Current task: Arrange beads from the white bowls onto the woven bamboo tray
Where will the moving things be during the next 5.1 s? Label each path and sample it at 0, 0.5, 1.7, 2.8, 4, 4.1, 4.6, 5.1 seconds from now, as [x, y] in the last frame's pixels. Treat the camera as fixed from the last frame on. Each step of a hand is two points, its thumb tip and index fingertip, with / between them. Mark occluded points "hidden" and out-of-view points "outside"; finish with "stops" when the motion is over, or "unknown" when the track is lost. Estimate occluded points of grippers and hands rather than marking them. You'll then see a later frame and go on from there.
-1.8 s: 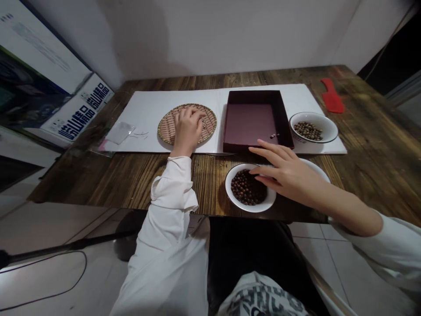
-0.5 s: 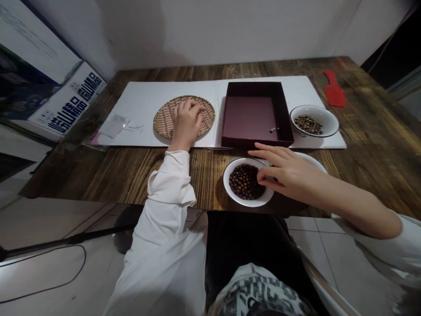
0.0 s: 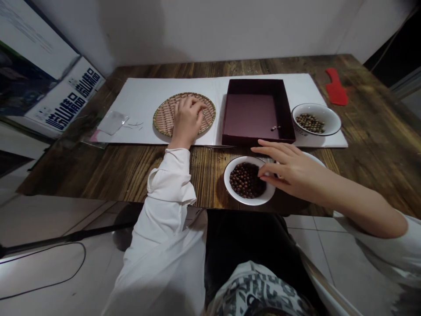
maroon square box: [257, 111] [257, 111] [257, 111] [257, 111] [269, 91] [265, 94] stops
left hand: [203, 110]/[208, 109] [210, 112]/[214, 113] [214, 112]/[215, 113] [214, 113]/[217, 109] [227, 132]/[228, 135] stops
right hand: [263, 172]/[262, 175] [274, 175]/[262, 179] [252, 166]/[253, 167] [245, 169]/[242, 169] [314, 118]/[295, 104] [307, 117]/[289, 109] [242, 134]/[230, 132] [247, 132]/[246, 138]

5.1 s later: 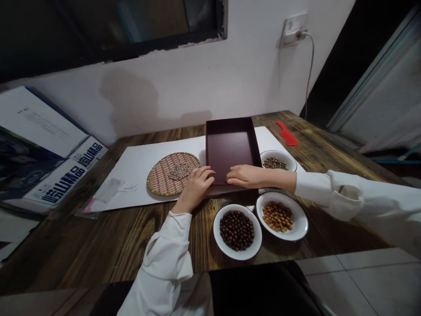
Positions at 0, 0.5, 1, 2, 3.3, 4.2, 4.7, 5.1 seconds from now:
maroon square box: [232, 152] [232, 154] [232, 156] [230, 160] [237, 159] stops
handful of wooden beads: hidden hidden hidden [254, 167] [283, 185] [287, 191] [284, 190] [276, 189]
right hand: [227, 182]/[229, 185] [240, 189]/[244, 184] [239, 183]/[245, 184] [232, 161]/[247, 168] [263, 189]/[271, 197] [271, 198]/[280, 207] [266, 191]/[269, 209] [254, 186]/[269, 199]

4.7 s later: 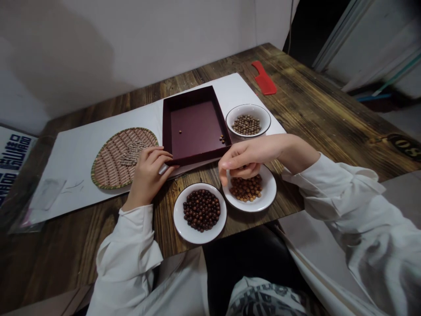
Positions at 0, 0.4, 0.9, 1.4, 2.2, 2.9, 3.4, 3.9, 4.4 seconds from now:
handful of wooden beads: [242, 164] [236, 163] [236, 164] [237, 167] [234, 166] [230, 179] [228, 180] [228, 174] [228, 172]
right hand: [221, 169]/[229, 188] [214, 160]/[229, 175] [223, 169]/[226, 174] [214, 168]/[222, 181] [211, 167]/[228, 167] [203, 179]/[206, 200] [201, 178]/[212, 183] [202, 169]/[221, 172] [202, 165]/[212, 178]

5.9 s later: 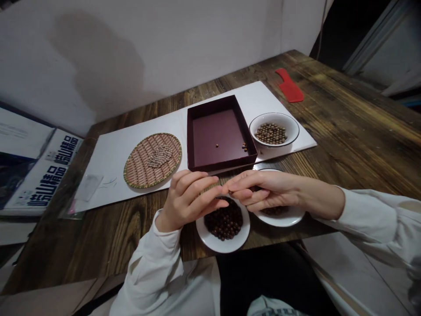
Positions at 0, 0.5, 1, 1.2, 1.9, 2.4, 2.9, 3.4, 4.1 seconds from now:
handful of wooden beads: [255, 189] [255, 192] [254, 191] [250, 187] [252, 179] [252, 176] [253, 173] [257, 174] [257, 173]
small pale bead: [224, 188] [227, 188] [227, 187] [221, 185] [150, 161] [157, 165] [157, 164] hidden hidden
left hand: [224, 199]/[223, 191] [222, 195]/[230, 198] [226, 194]/[229, 192] [220, 190]/[221, 188] [147, 159]/[146, 161] [155, 165]/[156, 166] [155, 165]/[155, 166] [151, 161]/[153, 170] [148, 159]/[156, 170]
right hand: [231, 192]/[238, 193] [229, 193]/[239, 196] [229, 187]/[248, 195] [229, 184]/[243, 189] [229, 178]/[237, 182] [231, 172]/[234, 174] [232, 167]/[234, 169] [233, 162]/[235, 164] [235, 163]/[233, 174]

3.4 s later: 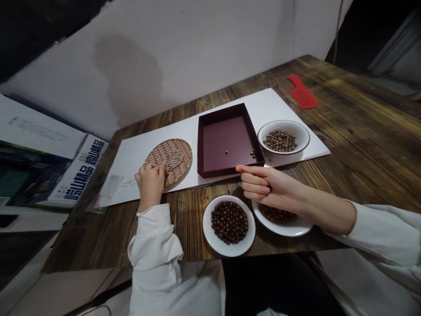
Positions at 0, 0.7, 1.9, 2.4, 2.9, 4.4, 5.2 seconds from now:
handful of wooden beads: [263, 182] [262, 181] [267, 174] [268, 176] [262, 190] [240, 204] [230, 199]
left hand: [164, 165]/[166, 173] [163, 162]/[168, 173] [186, 162]/[188, 168] [193, 165]/[195, 169] [196, 166]/[197, 169] stops
right hand: [240, 169]/[241, 171] [240, 171]/[239, 181] [243, 159]/[244, 162] [245, 160]/[247, 161] [241, 171]/[242, 175] [226, 180]/[221, 187] [216, 178]/[212, 182]

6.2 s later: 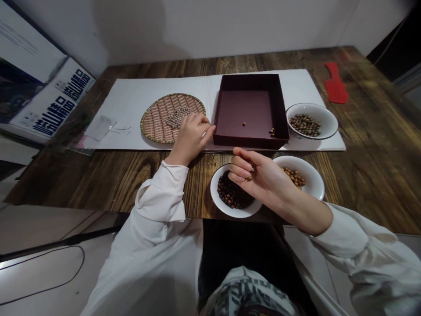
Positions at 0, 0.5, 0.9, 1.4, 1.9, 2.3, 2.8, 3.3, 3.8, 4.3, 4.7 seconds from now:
handful of wooden beads: [252, 169] [260, 165] [284, 143] [333, 114] [343, 115] [349, 114] [345, 113] [324, 119] [320, 119] hidden hidden
right hand: [236, 150]/[239, 153] [242, 145]/[250, 147] [269, 124]/[286, 124] [330, 97]/[346, 94] [346, 95]/[359, 94] [355, 88]/[367, 91] [352, 89]/[362, 88] [322, 98]/[334, 100] [318, 98]/[332, 98] [357, 101]/[347, 115] [303, 177]/[295, 166]

